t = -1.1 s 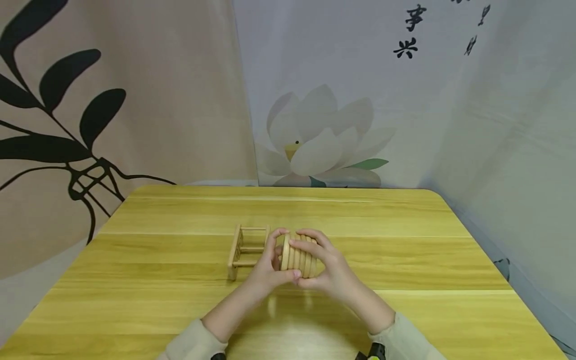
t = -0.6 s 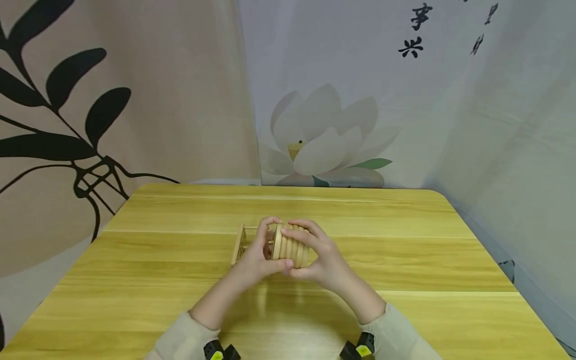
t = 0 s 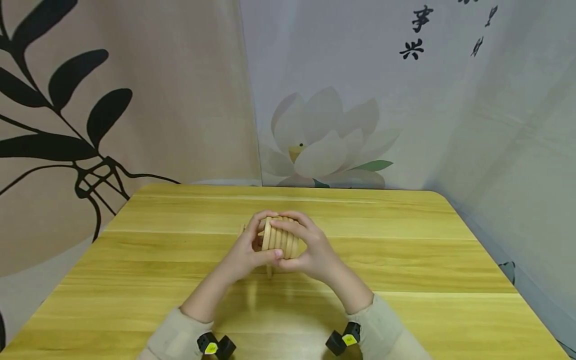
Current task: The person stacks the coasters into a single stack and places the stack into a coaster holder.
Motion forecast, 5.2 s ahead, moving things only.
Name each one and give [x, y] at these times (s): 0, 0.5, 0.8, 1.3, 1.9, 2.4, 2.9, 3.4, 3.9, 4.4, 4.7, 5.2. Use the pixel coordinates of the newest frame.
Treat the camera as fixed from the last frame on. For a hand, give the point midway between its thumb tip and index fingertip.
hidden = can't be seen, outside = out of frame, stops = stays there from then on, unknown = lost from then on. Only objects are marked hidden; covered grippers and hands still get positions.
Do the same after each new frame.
stack of round wooden coasters: [281, 238] [275, 231] [266, 229] [259, 231] [259, 231] [257, 230] [257, 231] [256, 232] [255, 234] stops
left hand: [276, 232] [269, 226] [262, 226] [255, 225] [253, 225] [251, 226] [252, 227] [251, 227] [250, 228] stops
right hand: [267, 242] [261, 235] [254, 234] [246, 234] [244, 233] [243, 233] [244, 234] [243, 234] [242, 236] stops

